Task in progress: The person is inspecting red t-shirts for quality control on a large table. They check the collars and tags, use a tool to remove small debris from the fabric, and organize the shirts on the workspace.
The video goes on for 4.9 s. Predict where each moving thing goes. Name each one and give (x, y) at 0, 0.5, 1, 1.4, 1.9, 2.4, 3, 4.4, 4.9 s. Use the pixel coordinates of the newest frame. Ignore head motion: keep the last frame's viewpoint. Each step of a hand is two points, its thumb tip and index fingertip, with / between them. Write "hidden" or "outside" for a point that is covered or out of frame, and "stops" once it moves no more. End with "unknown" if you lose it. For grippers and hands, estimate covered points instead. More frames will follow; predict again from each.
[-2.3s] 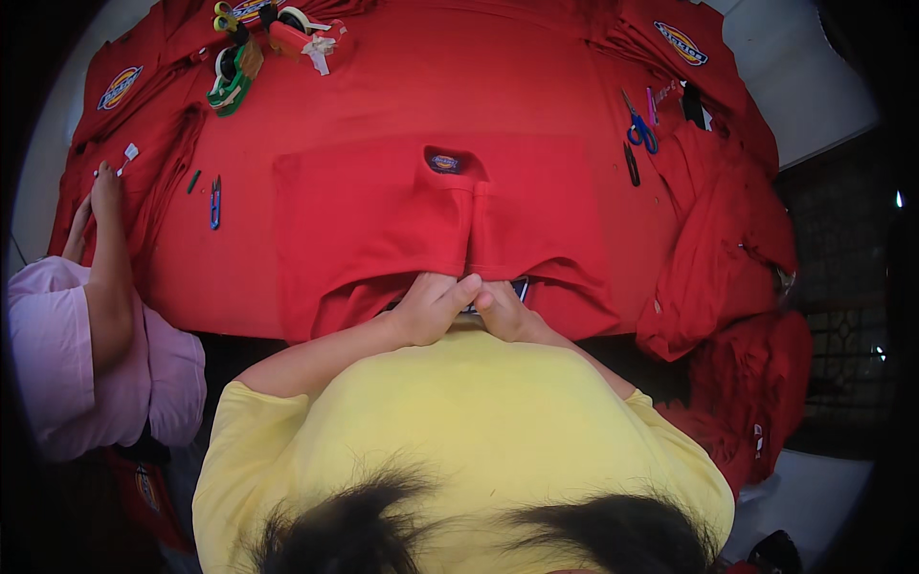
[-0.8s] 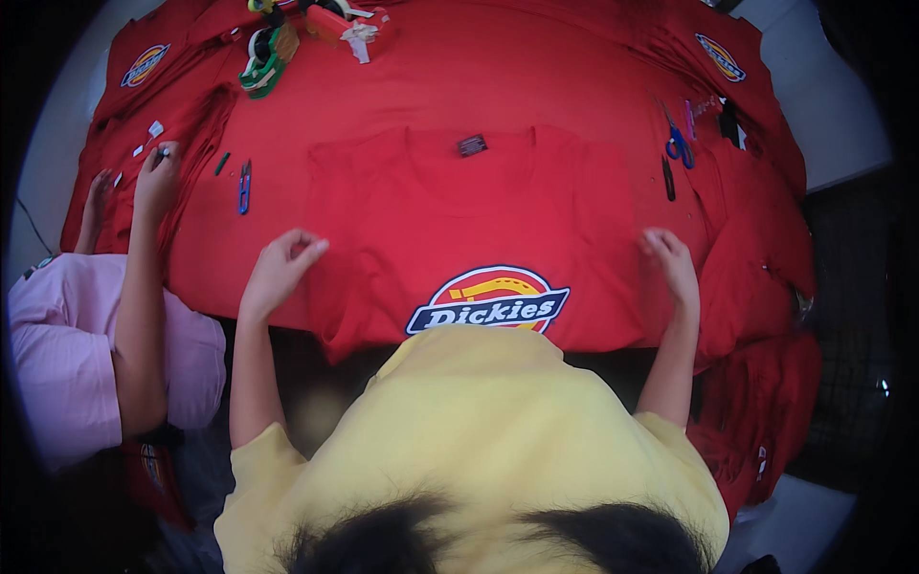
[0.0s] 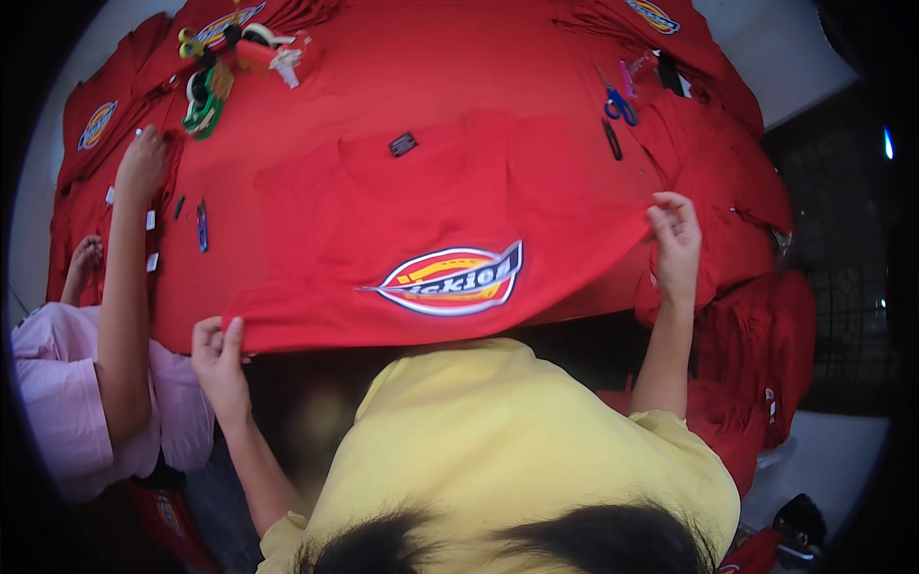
red Dickies sleeveless shirt: (438, 244) (553, 374) (720, 65) (736, 1) (706, 39) stops
red Dickies sleeveless shirt: (711, 208) (711, 208) (711, 208) (711, 208) (711, 208) (742, 197) (506, 259) outside (580, 508)
left hand: (234, 319)/(226, 310) (70, 351)/(66, 318) outside outside (573, 83)/(557, 60) (492, 170)/(486, 139) (385, 240)/(411, 215) (668, 510)/(661, 470) (640, 475)/(640, 463)
right hand: (654, 210)/(657, 201) (803, 282)/(800, 271) (793, 102)/(785, 91) (789, 27)/(784, 23) (739, 113)/(735, 109) (708, 161)/(709, 171) (529, 213)/(509, 209) (703, 489)/(715, 529) (570, 415)/(577, 384)

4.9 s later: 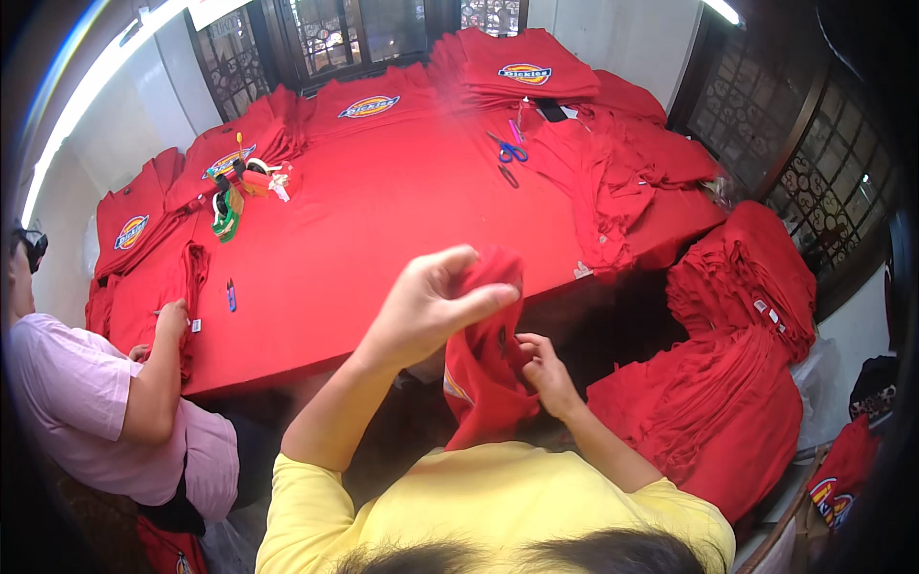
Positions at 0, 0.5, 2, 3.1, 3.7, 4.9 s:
red Dickies sleeveless shirt: (485, 359) (446, 372) (407, 341) (370, 247) stops
left hand: (501, 292)/(494, 282) (312, 365)/(325, 330) (280, 402)/(296, 375) (287, 200)/(306, 201) (290, 211)/(315, 216) (338, 213)/(350, 232)
right hand: (520, 363)/(522, 341) (548, 361)/(533, 361) (566, 285)/(546, 287) (449, 152)/(424, 165) (449, 177)/(420, 196) (397, 220)/(403, 234)

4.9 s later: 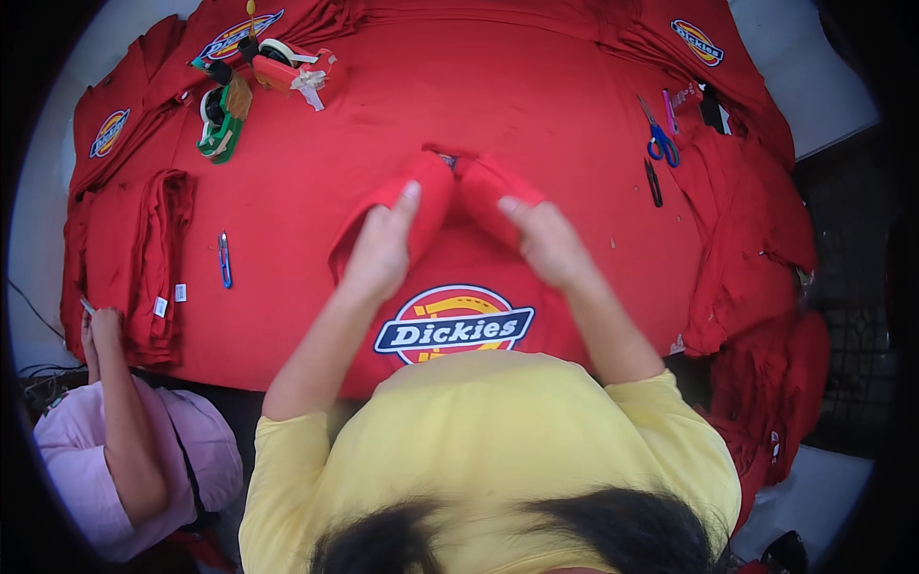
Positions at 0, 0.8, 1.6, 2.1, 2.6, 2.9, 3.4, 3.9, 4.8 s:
black thread snips: (653, 182) (653, 182) (653, 182) (657, 176) (538, 183) (533, 182) (543, 173) (522, 180) (526, 184)
left hand: (410, 185)/(421, 207) (473, 315)/(496, 272) (501, 212)/(499, 207) (502, 194)/(499, 193) (505, 183)/(505, 176) (510, 187)/(508, 177) (507, 192)/(495, 174) (502, 192)/(501, 186) (502, 191)/(500, 185)
right hand: (503, 214)/(501, 227) (499, 331)/(453, 277) (556, 231)/(526, 243) (653, 176)/(661, 174) (534, 194)/(541, 170) (530, 192)/(538, 170) (534, 182)/(538, 166) (509, 185)/(508, 170) (528, 193)/(528, 172)

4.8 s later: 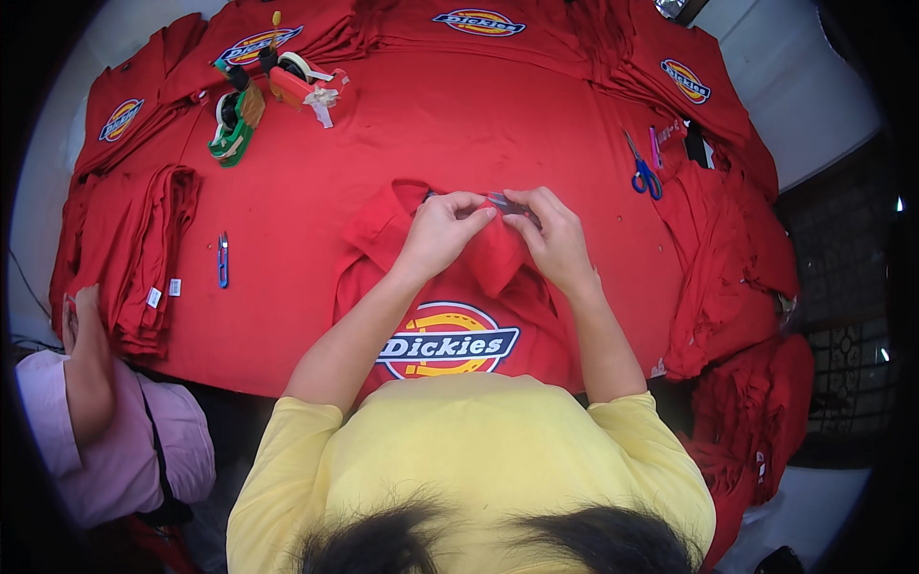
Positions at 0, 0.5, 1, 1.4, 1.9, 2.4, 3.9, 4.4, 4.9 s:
black thread snips: (510, 207) (512, 205) (515, 210) (517, 214) (515, 212) (533, 210) (537, 202) (520, 213) (514, 225)
left hand: (487, 214)/(486, 209) (489, 217)/(486, 210) (491, 225)/(489, 228) (492, 214)/(492, 217) (495, 218)/(494, 216) (494, 219)/(493, 216) (495, 224)/(487, 218) (480, 230)/(476, 223) (486, 233)/(477, 222)
right hand: (511, 215)/(512, 196) (515, 212)/(516, 194) (506, 211)/(510, 204) (519, 224)/(518, 201) (515, 223)/(513, 202) (512, 210)/(513, 194) (516, 212)/(510, 186) (501, 219)/(501, 198) (514, 233)/(514, 218)

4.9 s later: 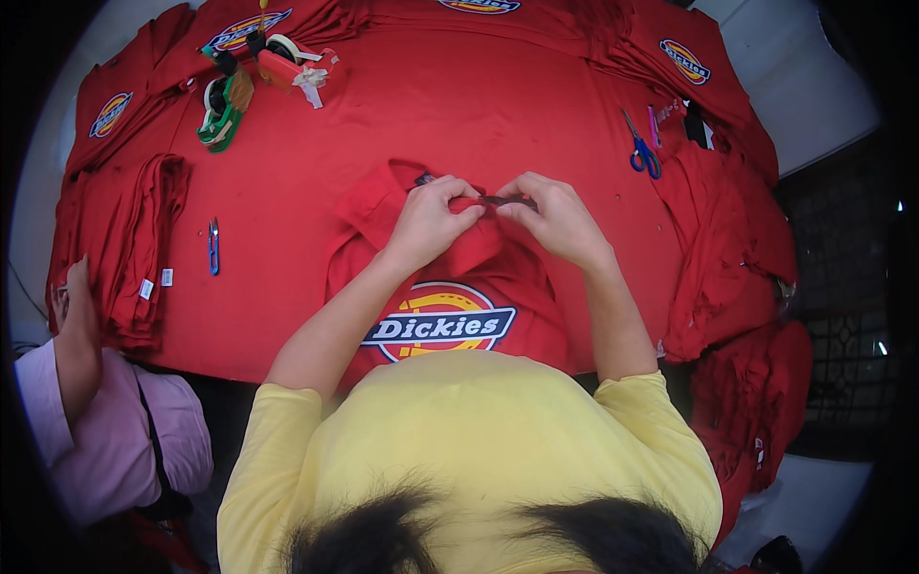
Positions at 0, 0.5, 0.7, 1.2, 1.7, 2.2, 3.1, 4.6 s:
red Dickies sleeveless shirt: (445, 276) (445, 271) (443, 272) (435, 251) (434, 269) stops
black thread snips: (508, 201) (530, 207) (530, 211) (537, 132) (508, 128) (580, 137) (579, 151) (579, 151)
left hand: (480, 211)/(471, 200) (478, 193)/(476, 186) (410, 188)/(395, 173) (317, 138)/(316, 136) (349, 139)/(325, 143) (362, 172)/(343, 151) (378, 229)/(359, 174) (308, 288)/(299, 293)
right hand: (508, 210)/(509, 195) (496, 221)/(514, 198) (509, 216)/(522, 209) (539, 134)/(541, 131) (508, 130)/(518, 126) (576, 138)/(588, 132) (399, 208)/(383, 206) (627, 189)/(633, 186)

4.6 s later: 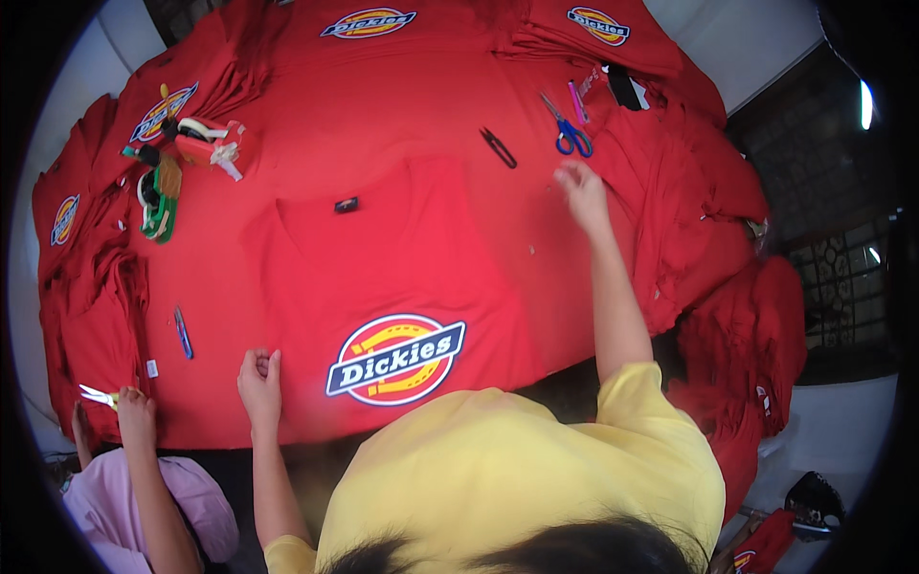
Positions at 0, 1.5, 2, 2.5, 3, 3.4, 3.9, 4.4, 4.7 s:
black thread snips: (498, 148) (498, 148) (498, 148) (498, 148) (498, 148) (498, 148) (494, 120) (483, 109) (483, 109)
red FUJI bottle: (590, 86) (346, 263) (354, 209) (581, 85) (569, 77) stops
left hand: (273, 353)/(267, 359) (317, 277)/(292, 248) (316, 279)/(291, 249) (306, 286)/(283, 255) (305, 291)/(281, 257) (307, 289)/(281, 257) (305, 289)/(282, 256) stops
right hand: (556, 173)/(563, 166) (338, 240)/(345, 238) (371, 193)/(360, 184) (586, 89)/(597, 89) (587, 119)/(583, 115) (591, 105)/(589, 102) (502, 138)/(506, 122) (608, 140)/(609, 133) (602, 146)/(602, 133)

